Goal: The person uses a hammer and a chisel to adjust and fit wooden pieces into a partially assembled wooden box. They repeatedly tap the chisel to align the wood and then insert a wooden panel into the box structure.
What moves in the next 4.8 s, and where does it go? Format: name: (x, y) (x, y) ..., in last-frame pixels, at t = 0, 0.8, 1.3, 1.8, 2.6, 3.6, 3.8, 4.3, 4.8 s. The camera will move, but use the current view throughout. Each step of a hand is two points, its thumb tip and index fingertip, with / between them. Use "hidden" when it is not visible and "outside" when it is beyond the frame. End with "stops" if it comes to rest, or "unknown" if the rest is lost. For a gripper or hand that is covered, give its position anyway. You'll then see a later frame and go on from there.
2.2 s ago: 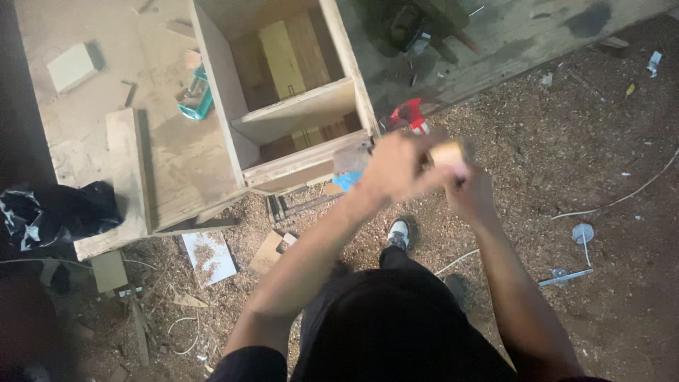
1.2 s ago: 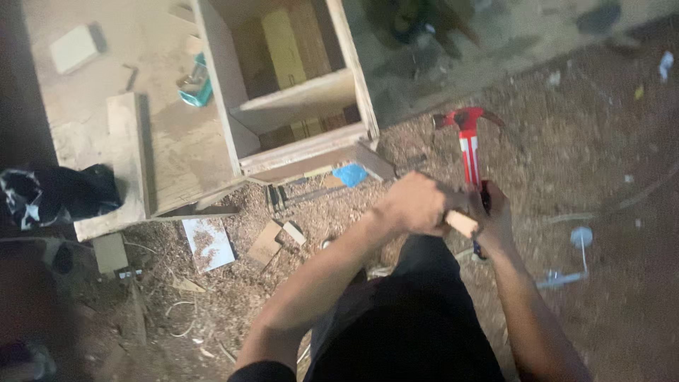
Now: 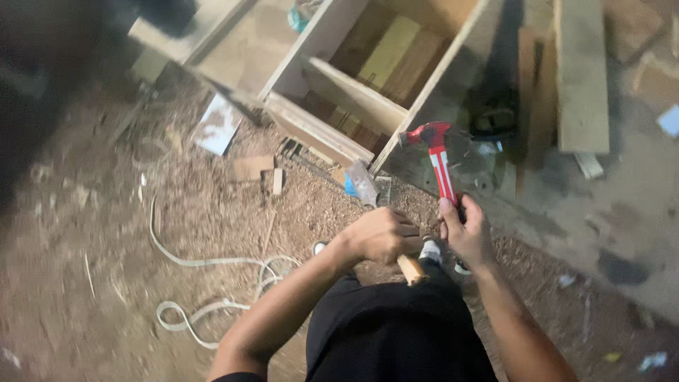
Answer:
red claw hammer: (440, 168) (455, 174) (511, 264) (482, 264) (439, 183) (391, 118) (392, 122) (407, 117) (413, 92)
wooden-handled chisel: (382, 218) (375, 201) (377, 203) (381, 201) (313, 198) (243, 58) (256, 61) (254, 81) (242, 29)
open plywood box with divider: (366, 72) (366, 72) (366, 72) (366, 72) (366, 72) (345, 81) (344, 88) stops
left hand: (406, 264)/(407, 248) (402, 226)/(397, 218) (404, 224)/(400, 217) (405, 221)/(401, 213) (327, 169)/(317, 184) (266, 40)/(254, 48) (276, 51)/(264, 58) (272, 72)/(266, 79) (264, 24)/(258, 12)
right hand: (442, 201)/(443, 213) (476, 205)/(474, 208) (503, 251)/(502, 235) (487, 252)/(489, 234) (440, 206)/(430, 202) (354, 147)/(375, 154) (357, 148)/(373, 151) (386, 147)/(395, 149) (393, 121)/(413, 124)

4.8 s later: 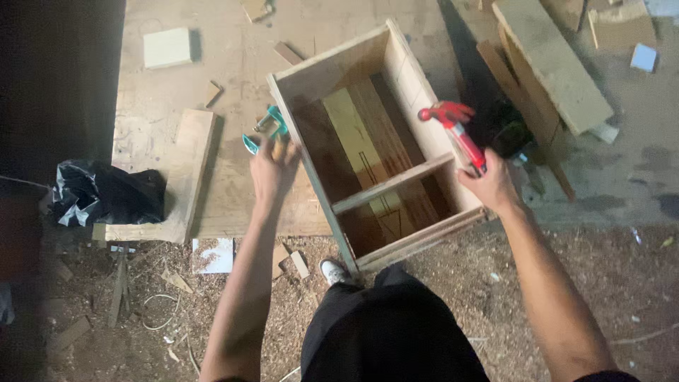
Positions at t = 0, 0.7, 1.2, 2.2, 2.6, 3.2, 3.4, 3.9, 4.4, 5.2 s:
red claw hammer: (462, 136) (451, 142) (427, 121) (411, 109) (387, 108) (380, 106) (391, 93) (454, 71) (502, 110) (502, 108)
wooden-handled chisel: (276, 161) (294, 164) (290, 199) (371, 174) (365, 183) (363, 181) (361, 181) (390, 70) (429, 65) (423, 64)
open plywood box with divider: (377, 154) (378, 162) (362, 168) (353, 168) (342, 184) (339, 187) (334, 186) (349, 186) (330, 206) (330, 206)
left hand: (298, 146)/(281, 136) (308, 156)/(297, 153) (305, 184)/(290, 190) (409, 170)/(396, 168) (404, 165)/(388, 170) (398, 163)/(386, 169) (391, 161)/(380, 170) (408, 17)/(400, 52) outside/(423, 28) (400, 0)/(424, 11)
right hand: (457, 171)/(476, 164) (464, 148)/(476, 126) (449, 122)/(443, 101) (430, 113)/(430, 99) (406, 103)/(403, 95) (404, 102)/(396, 93) (412, 95)/(409, 84) (463, 94)/(472, 89) (502, 130)/(508, 126) (505, 129)/(513, 132)

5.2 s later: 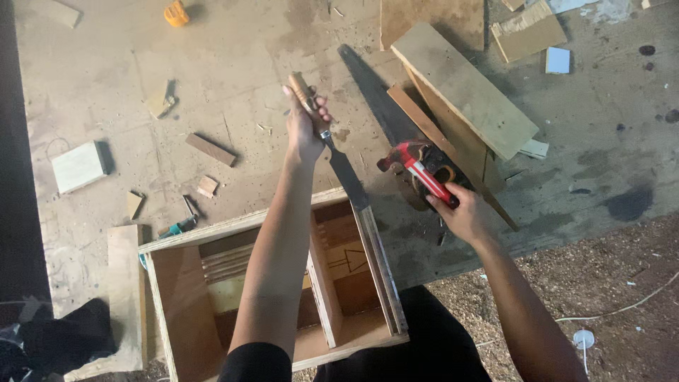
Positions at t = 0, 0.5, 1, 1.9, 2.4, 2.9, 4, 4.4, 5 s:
red claw hammer: (422, 174) (426, 172) (421, 172) (430, 145) (380, 14) (369, 10) (364, 10) (367, 14) (372, 22)
wooden-handled chisel: (328, 141) (350, 130) (354, 125) (352, 128) (349, 131) (350, 132) (350, 136) stops
left hand: (282, 86)/(317, 85) (308, 67)/(338, 85) (318, 58)/(347, 73) (324, 63)/(348, 84) (321, 65)/(346, 85) (322, 70)/(347, 91) (323, 72)/(347, 95) (326, 75)/(349, 98) (323, 78)/(346, 102)
right hand: (428, 199)/(439, 197) (431, 196)/(438, 189) (427, 196)/(436, 188) (433, 171)/(448, 161) (400, 30)/(405, 14) (388, 20)/outside (386, 21)/outside (390, 21)/(379, 5) (393, 38)/(381, 16)

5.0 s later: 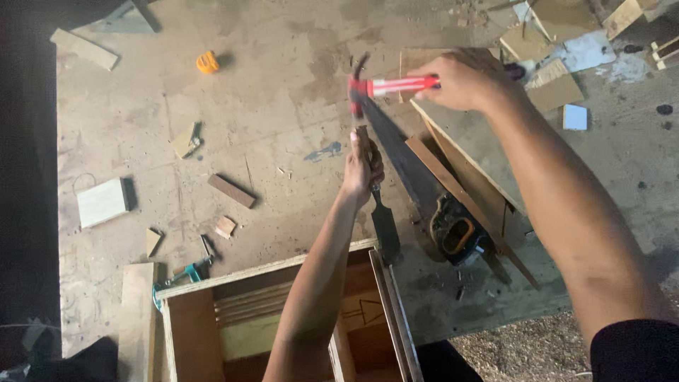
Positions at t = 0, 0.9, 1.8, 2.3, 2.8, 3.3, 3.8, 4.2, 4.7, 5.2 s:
right hand: (421, 99)/(409, 80) (422, 103)/(405, 84) (422, 103)/(416, 87) (420, 109)/(412, 90) (422, 105)/(416, 88) (425, 108)/(419, 87) (422, 104)/(414, 89) (421, 114)/(416, 103) (419, 111)/(409, 91) (417, 110)/(407, 97)

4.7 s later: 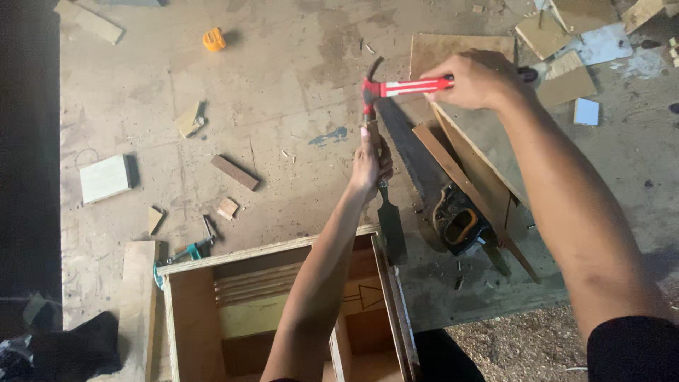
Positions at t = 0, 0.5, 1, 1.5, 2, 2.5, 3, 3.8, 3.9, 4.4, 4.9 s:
red claw hammer: (413, 86) (415, 87) (413, 89) (414, 89) (418, 94) (414, 93) (414, 102) (410, 102) (416, 104) (414, 108) (423, 97)
wooden-handled chisel: (383, 189) (382, 189) (381, 193) (382, 193) (384, 194) (379, 197) (383, 199) (381, 203) (385, 202) (384, 204) (385, 208)
left hand: (363, 131)/(386, 150) (363, 131)/(383, 151) (362, 132)/(383, 152) (361, 133)/(384, 154) (362, 137)/(384, 158) (360, 137)/(382, 158) (360, 139)/(380, 161) (364, 142)/(382, 167) stops
right hand: (430, 103)/(421, 82) (428, 102)/(418, 88) (433, 104)/(425, 82) (433, 107)/(426, 86) (435, 109)/(426, 97) (435, 111)/(429, 92) (432, 121)/(423, 98) (433, 120)/(425, 101) (431, 122)/(421, 106) (435, 126)/(425, 104) (439, 115)/(434, 92)

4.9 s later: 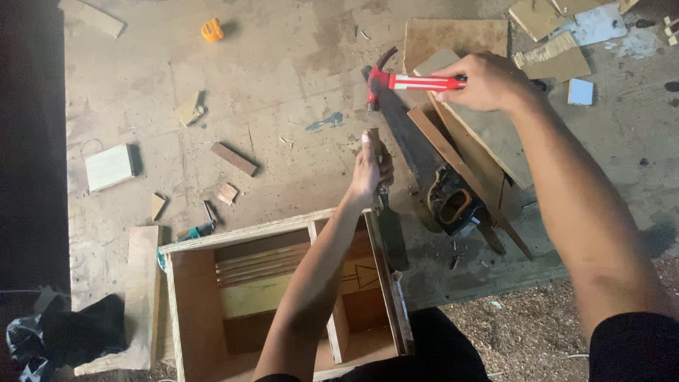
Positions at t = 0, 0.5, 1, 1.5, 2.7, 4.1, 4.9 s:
red claw hammer: (420, 83) (419, 91) (429, 93) (427, 74) (398, 82) (406, 68) (414, 82)
wooden-handled chisel: (383, 196) (384, 191) (364, 154) (364, 152) (380, 183) (379, 182) (384, 187)
left hand: (362, 134)/(383, 154) (360, 128)/(388, 150) (329, 95)/(358, 114) (336, 92)/(361, 117) (357, 124)/(379, 148) (358, 120)/(379, 145) (364, 126)/(386, 148)
right hand: (437, 101)/(431, 77) (439, 112)/(437, 87) (444, 114)/(446, 91) (443, 98)/(447, 72) (424, 96)/(410, 76) (426, 87)/(418, 62) (434, 100)/(426, 77)

